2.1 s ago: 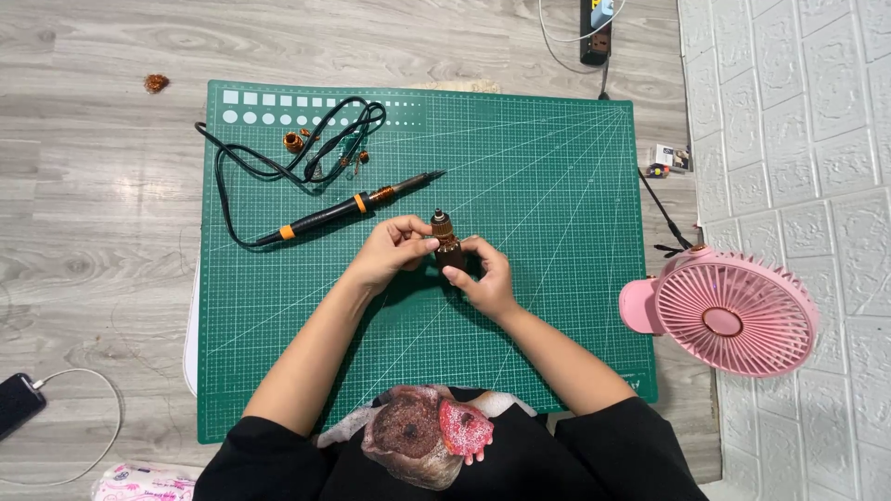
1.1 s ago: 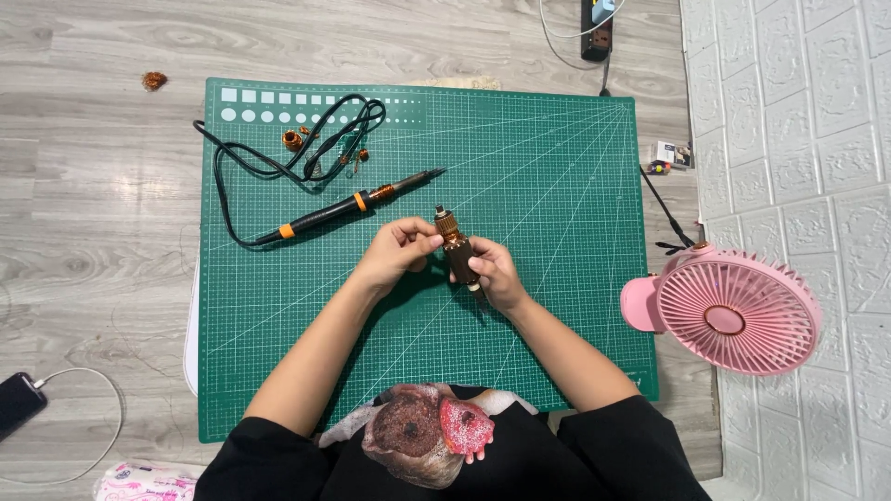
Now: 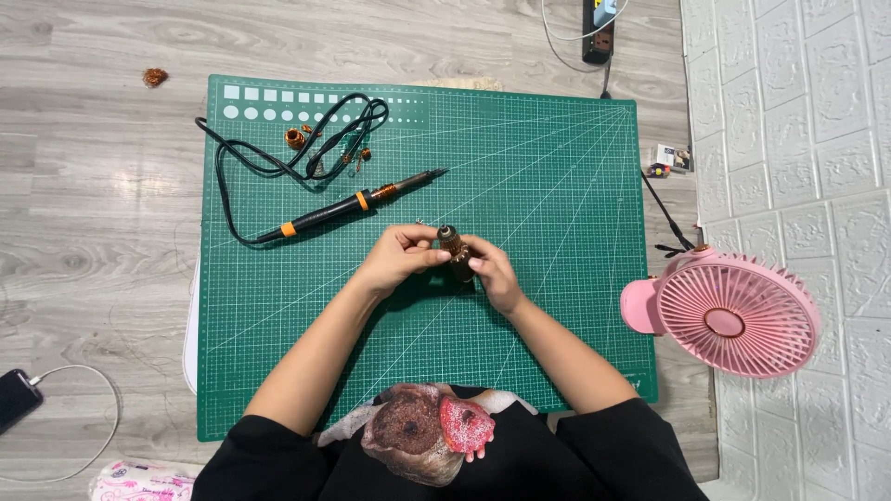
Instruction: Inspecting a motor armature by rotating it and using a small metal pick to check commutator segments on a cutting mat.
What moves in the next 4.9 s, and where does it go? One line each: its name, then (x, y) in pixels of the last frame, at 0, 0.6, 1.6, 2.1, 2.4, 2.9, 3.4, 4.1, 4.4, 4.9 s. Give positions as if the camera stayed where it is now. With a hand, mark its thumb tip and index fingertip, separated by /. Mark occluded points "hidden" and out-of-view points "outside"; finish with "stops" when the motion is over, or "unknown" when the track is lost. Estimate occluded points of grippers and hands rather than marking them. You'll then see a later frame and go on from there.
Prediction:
left hand: (445, 258)/(449, 235) (444, 245)/(443, 229) (437, 242)/(428, 232) (442, 241)/(438, 230) stops
right hand: (468, 261)/(449, 239) (443, 264)/(464, 246) (596, 485)/(571, 468) outside (639, 422)/(639, 431) (598, 359)/(595, 358) (616, 361)/(610, 358) (626, 350)/(617, 344) (725, 407)/(717, 404) (766, 413)/(758, 416)

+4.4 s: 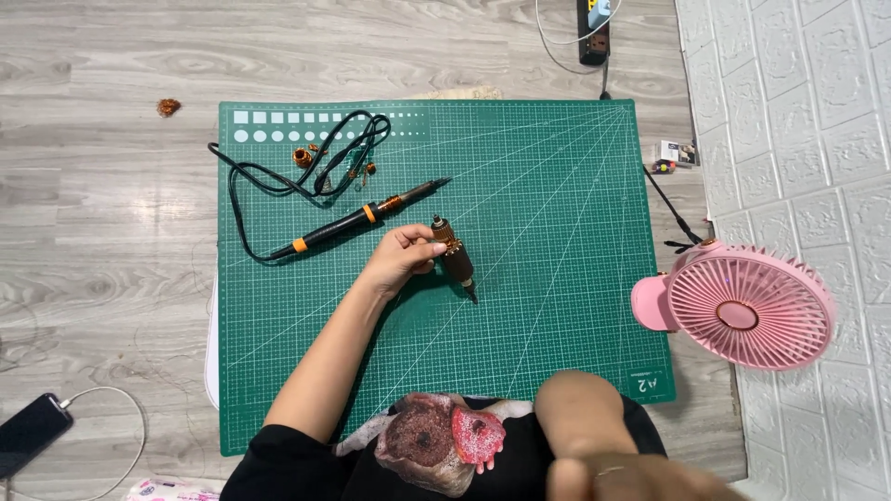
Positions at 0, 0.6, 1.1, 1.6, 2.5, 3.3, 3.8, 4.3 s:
copper-wound motor armature: (454, 256) (454, 258) (449, 256) (457, 258) (459, 275) (458, 286) (446, 270) (459, 270)
left hand: (443, 249)/(439, 238) (442, 249)/(440, 238) (438, 249)/(436, 238) (438, 248)/(439, 241) (445, 263)/(439, 259) (445, 279)/(455, 270) (442, 271)/(441, 254) (462, 268)/(455, 255)
right hand: (726, 401)/(715, 398) (765, 405)/(752, 407) (437, 287)/(460, 249) (451, 286)/(457, 273) (475, 292)/(448, 298) (480, 299)/(437, 302) (448, 307)/(454, 262) (440, 295)/(462, 264)

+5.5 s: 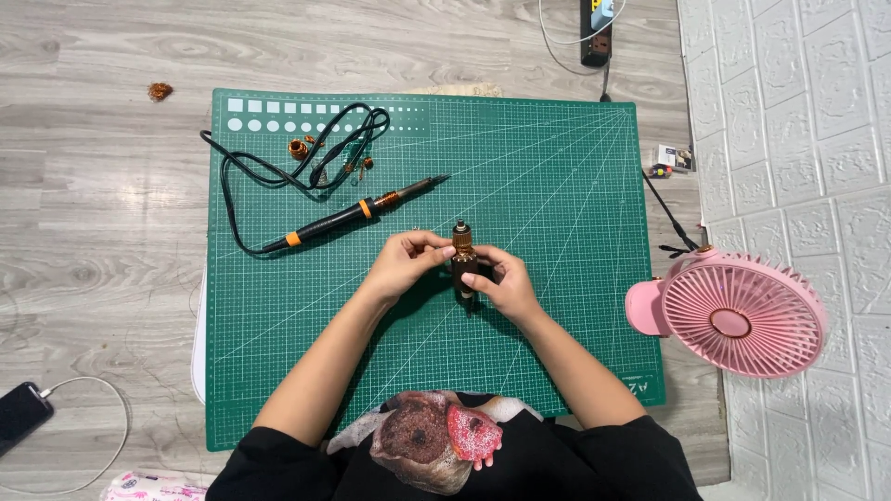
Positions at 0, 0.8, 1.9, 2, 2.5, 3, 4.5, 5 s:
copper-wound motor armature: (465, 266) (468, 277) (472, 283) stops
left hand: (453, 253)/(453, 244) (456, 260)/(467, 250) (465, 282)/(469, 260) stops
right hand: (460, 279)/(462, 253) (479, 281)/(462, 266) (475, 277)/(458, 267) (475, 277)/(459, 268) (477, 269)/(457, 268) (478, 271)/(464, 274) stops

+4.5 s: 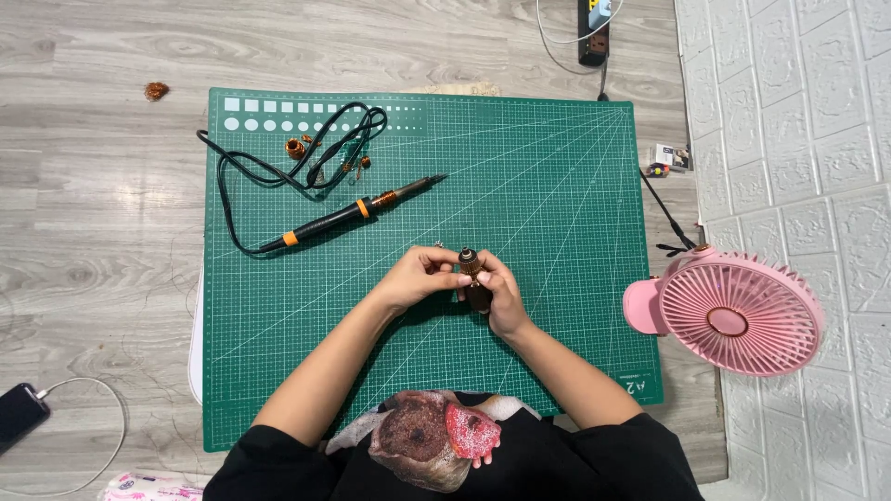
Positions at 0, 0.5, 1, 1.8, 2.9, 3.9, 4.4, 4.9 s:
copper-wound motor armature: (475, 284) (475, 284) (476, 286) (477, 286) (466, 266) (462, 261) (464, 265) (464, 277)
small metal pick: (439, 244) (440, 244) (441, 246) (441, 246) (421, 231) (412, 225) hidden hidden
left hand: (468, 285)/(473, 263) (467, 285)/(472, 263) (468, 287)/(473, 266) (470, 287)/(475, 267) (457, 266)/(454, 249) (447, 250)/(448, 241) (449, 253)/(448, 245) (453, 265)/(446, 255)
right hand: (479, 271)/(465, 271) (479, 271)/(464, 271) (479, 274)/(472, 276) (484, 273)/(468, 272) (488, 264)/(463, 248) (459, 277)/(459, 258) (475, 278)/(457, 262) (485, 286)/(449, 275)

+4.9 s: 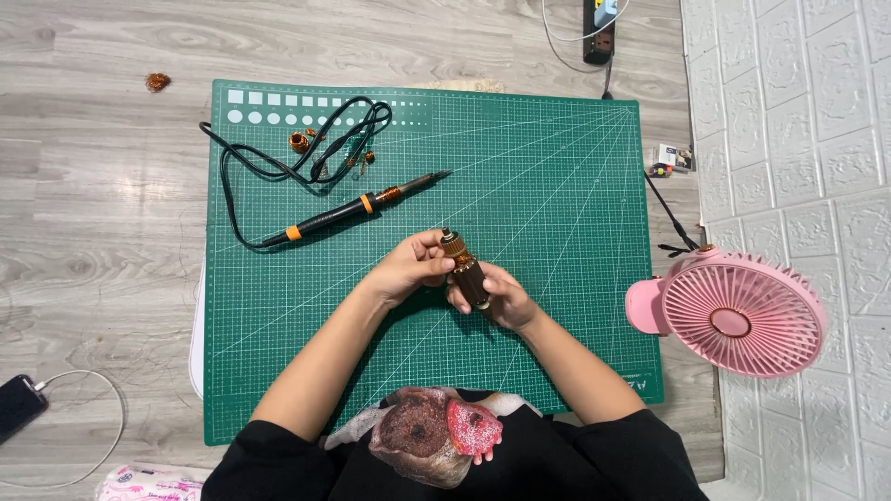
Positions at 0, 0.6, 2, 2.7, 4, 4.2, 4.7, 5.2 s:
copper-wound motor armature: (466, 274) (467, 288) (463, 290) (462, 283) (463, 285) (462, 291) (464, 292) (459, 265)
left hand: (455, 262)/(449, 252) (455, 284)/(461, 267) (458, 301)/(457, 283) (455, 281)/(454, 265) (453, 275)/(453, 262) (452, 285)/(454, 268) (457, 291)/(467, 270) (454, 259)/(452, 242)
right hand: (487, 284)/(451, 272) (492, 291)/(449, 292) (450, 326)/(454, 283) (462, 300)/(457, 275) (474, 287)/(451, 278) (472, 291)/(447, 281) (473, 292)/(447, 290) (469, 266)/(467, 241)

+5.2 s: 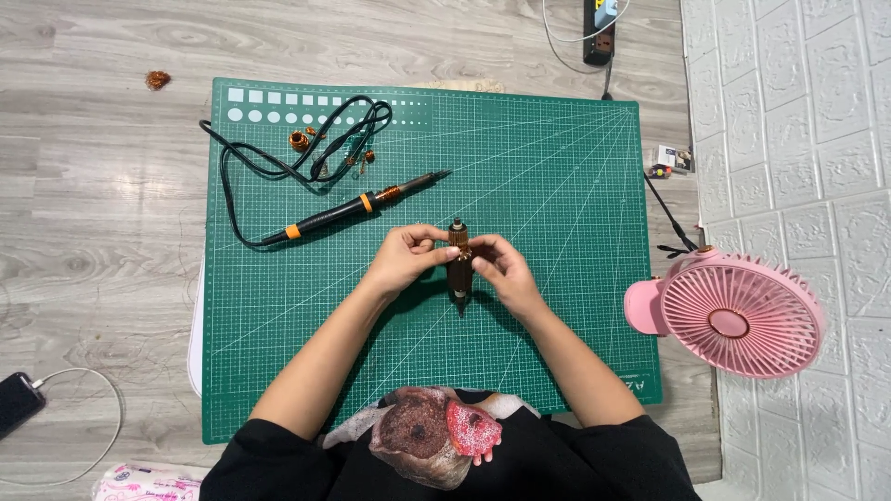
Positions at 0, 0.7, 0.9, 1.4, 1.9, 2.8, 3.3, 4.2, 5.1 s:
copper-wound motor armature: (459, 264) (464, 272) (465, 273) (467, 276) (467, 276) (480, 282) (473, 264) (476, 270) (471, 273)
left hand: (454, 258)/(453, 241) (456, 259)/(458, 242) (453, 257)/(455, 243) (457, 259)/(466, 248) (461, 274)/(467, 252) (471, 286)/(475, 264) (463, 271)/(463, 255) (452, 253)/(459, 249) (455, 255)/(460, 251)
right hand: (469, 265)/(467, 241) (458, 289)/(458, 264) (466, 284)/(456, 265) (479, 277)/(458, 272) (477, 275)/(453, 270) (485, 273)/(461, 274) (465, 283)/(465, 250) (468, 278)/(469, 263) (479, 280)/(463, 274)

